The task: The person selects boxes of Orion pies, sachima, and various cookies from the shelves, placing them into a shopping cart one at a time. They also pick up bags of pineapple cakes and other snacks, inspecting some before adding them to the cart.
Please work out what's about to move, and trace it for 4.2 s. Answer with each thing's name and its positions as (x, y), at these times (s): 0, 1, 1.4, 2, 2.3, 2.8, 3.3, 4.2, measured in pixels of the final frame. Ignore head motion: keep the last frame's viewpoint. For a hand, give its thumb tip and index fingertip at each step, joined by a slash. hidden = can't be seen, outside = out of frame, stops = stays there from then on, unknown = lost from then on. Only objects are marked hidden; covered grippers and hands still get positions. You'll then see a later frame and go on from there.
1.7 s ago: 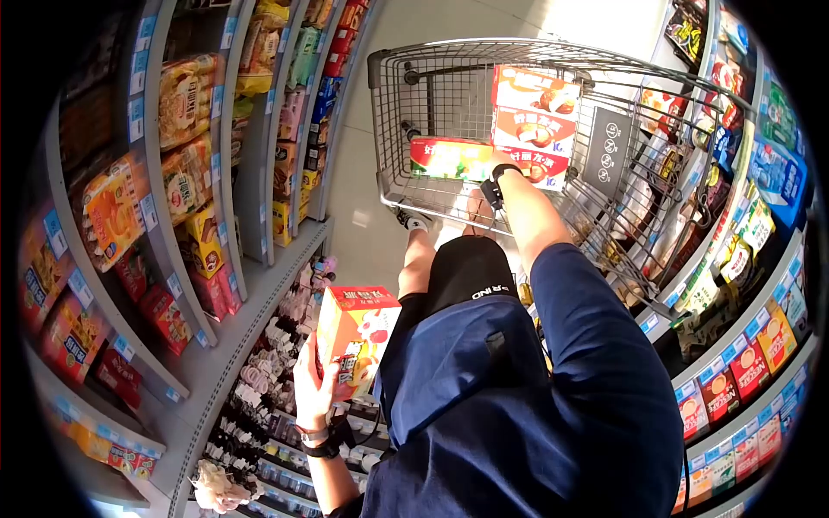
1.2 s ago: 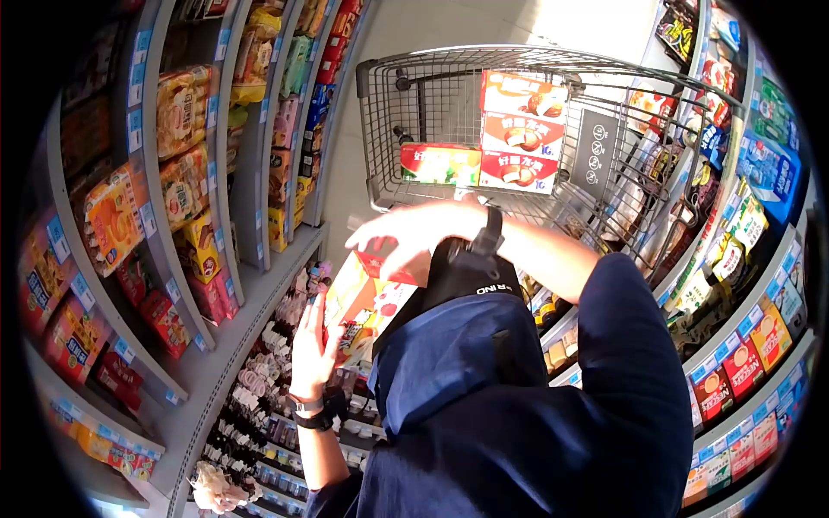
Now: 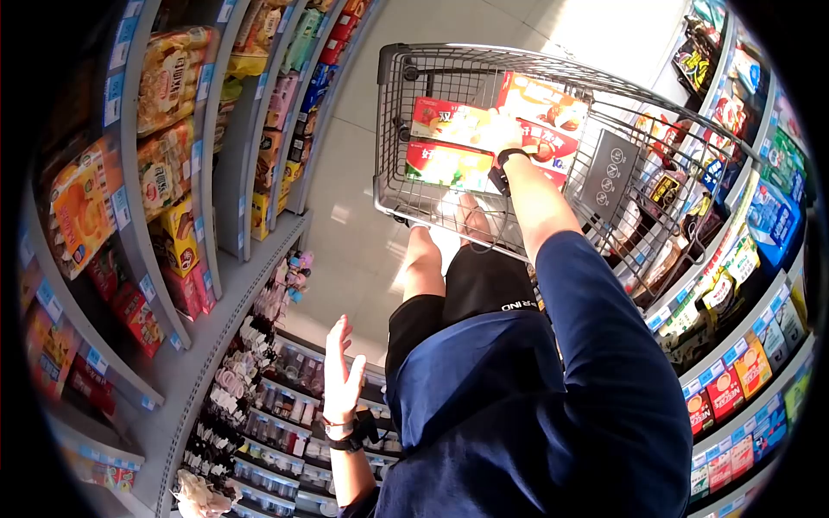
red berry Orion pie box: (137, 320) (137, 320) (137, 320) (146, 317) (148, 315) (151, 324) (163, 339) (667, 250)
left hand: (368, 354)/(345, 315) (312, 351)/(292, 324) (215, 348)/(197, 332) (143, 329)/(140, 335) (144, 332)/(140, 333) (149, 332)/(139, 336) (170, 358)/(134, 365) (364, 516)/outside
right hand: (478, 129)/(493, 113) (449, 145)/(439, 112) (520, 148)/(543, 124) (537, 177)/(576, 177) (493, 171)/(537, 156) (438, 164)/(481, 123) (471, 190)/(504, 129) (751, 410)/(783, 331)

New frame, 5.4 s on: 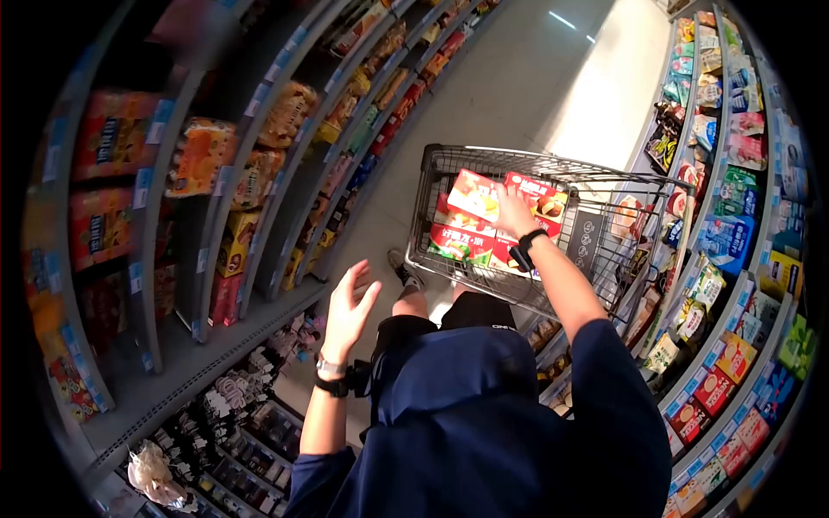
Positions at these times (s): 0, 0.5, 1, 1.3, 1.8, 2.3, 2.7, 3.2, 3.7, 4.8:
red berry Orion pie box: (482, 198) (466, 176) (471, 186) stops
small yellow sachima pack: (57, 341) (57, 341) (57, 341) (57, 341) (57, 341) (57, 341) (57, 341) (57, 341) (57, 341) (73, 323)
left hand: (379, 282)/(365, 258) (335, 325)/(327, 311) (350, 323)/(338, 305) (349, 325)/(344, 310) (353, 325)/(351, 311) (322, 323)/(319, 306) (229, 351)/(224, 334) (192, 362)/(185, 350) (91, 407)/(82, 406) (80, 343)/(70, 314)
right hand: (489, 221)/(495, 183) (479, 188)/(472, 170) (484, 196)/(479, 181) (490, 191)/(495, 175) (520, 184)/(514, 174) (493, 212)/(491, 209) (431, 187)/(425, 179) (295, 201)/(288, 193) (55, 309)/(44, 292) (64, 320)/(61, 273)

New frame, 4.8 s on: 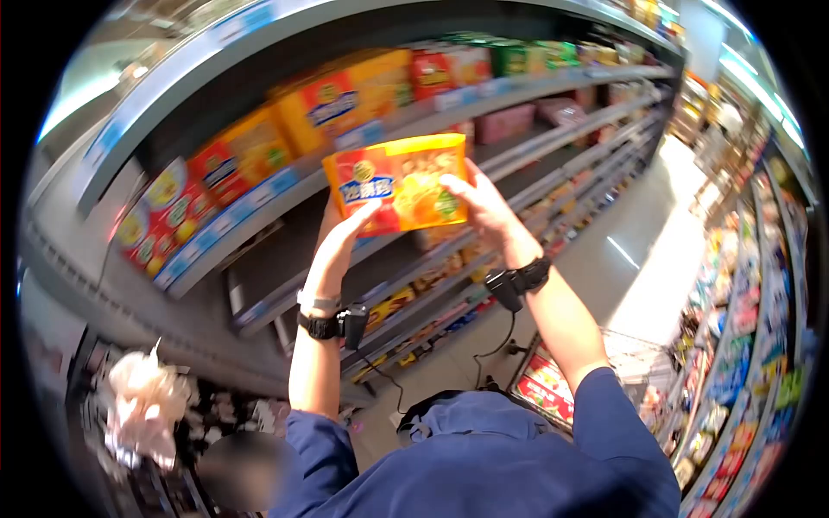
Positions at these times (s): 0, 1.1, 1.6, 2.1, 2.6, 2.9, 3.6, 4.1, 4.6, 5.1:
small yellow sachima pack: (398, 185) (658, 361) (584, 420) stops
large yellow sachima pack: hidden hidden hidden hidden hidden hidden (321, 68) (305, 76) (300, 81) (298, 82)
left hand: (379, 200)/(370, 177) (639, 334)/(636, 317) (563, 368)/(557, 359) (559, 376)/(553, 369) (544, 355)/(534, 346) (491, 321)/(481, 308) (283, 176)/(280, 157) stops
right hand: (444, 176)/(435, 157) (673, 362)/(670, 361) (596, 417)/(594, 416) (592, 410)/(591, 409) (585, 406)/(582, 405) (588, 388)/(587, 390) (490, 242)/(486, 233) (337, 97)/(314, 52) (343, 104)/(308, 64) (338, 111)/(298, 69)

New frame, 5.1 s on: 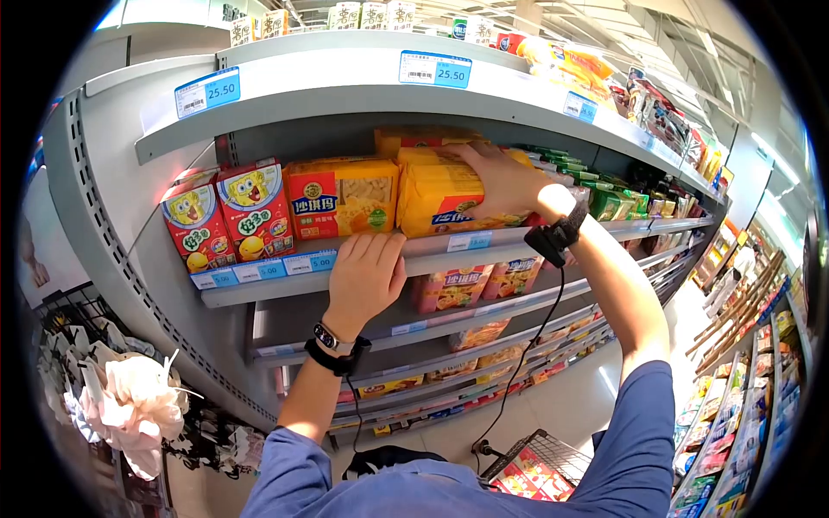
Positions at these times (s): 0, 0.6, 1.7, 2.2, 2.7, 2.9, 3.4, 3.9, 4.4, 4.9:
large yellow sachima pack: (464, 205) (476, 248) (610, 479) (629, 513) (611, 508) (607, 506) (579, 497) (553, 505) (560, 500) (560, 500)
large yellow sachima pack: (447, 162) (498, 184) (545, 481) (575, 497) (536, 494) (522, 504) stops
left hand: (399, 255)/(401, 232) (390, 252)/(391, 226) (569, 467)/(565, 455) (587, 484)/(584, 476) (530, 469)/(522, 471) (506, 489)/(500, 487) (510, 503)/(503, 502) (516, 501)/(509, 501) stops
right hand: (468, 209)/(447, 145) (501, 244)/(518, 215) (615, 488)/(632, 470) (632, 514)/(647, 504) (613, 511)/(625, 501) (609, 508)/(620, 499) (582, 497)/(587, 484) (554, 501)/(557, 492) (527, 511)/(532, 493) (529, 504)/(531, 489)

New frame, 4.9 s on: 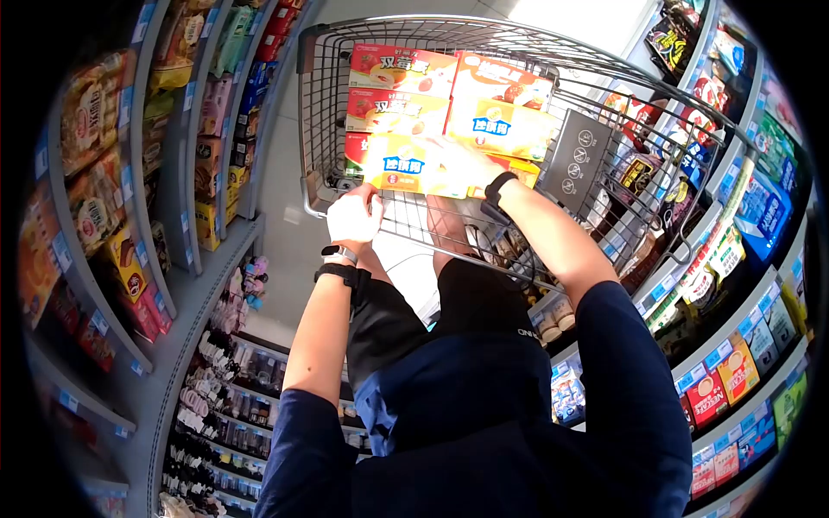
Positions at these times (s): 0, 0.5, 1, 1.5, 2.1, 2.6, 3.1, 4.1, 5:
left hand: (378, 192)/(375, 191) (374, 192)/(369, 192) (373, 190)/(369, 189) (373, 188)/(369, 189) (372, 188)/(366, 186) (199, 209)/(193, 188) (101, 418)/(93, 406) unknown
right hand: (434, 169)/(421, 134) (493, 120)/(507, 102) (495, 106)/(495, 86) (494, 117)/(491, 95) (486, 123)/(488, 93) (509, 135)/(504, 121) (200, 142)/(203, 122) unknown

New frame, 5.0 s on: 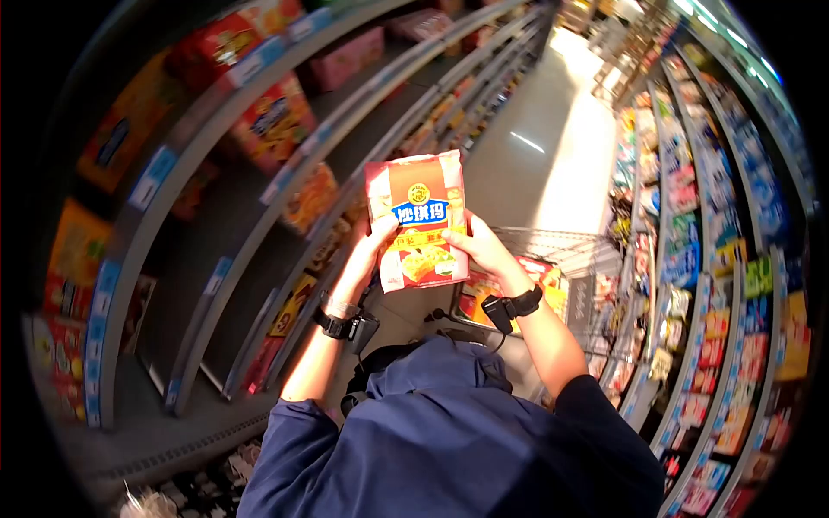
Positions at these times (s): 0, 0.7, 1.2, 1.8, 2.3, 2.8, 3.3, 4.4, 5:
pink sachima bag: (417, 221) (556, 242) (515, 270) (496, 272) stops
metal shopping cart: (538, 291) (538, 291) (538, 291) (538, 291) (538, 291) (543, 277) (544, 283) (573, 248) (572, 218)
left hand: (394, 215)/(395, 198) (499, 225)/(475, 196) (394, 308)/(374, 304) (411, 333)/(384, 333) (397, 345)/(373, 340) (344, 263)/(329, 236) (333, 247)/(335, 224) (460, 206)/(458, 188) (432, 217)/(427, 198)
right hand: (441, 228)/(440, 210) (563, 249)/(571, 233) (520, 270)/(518, 259) (500, 269)/(495, 265) (512, 286)/(506, 270) (508, 332)/(509, 329) (496, 323)/(500, 327) (568, 299)/(573, 305) (566, 266)/(564, 259)

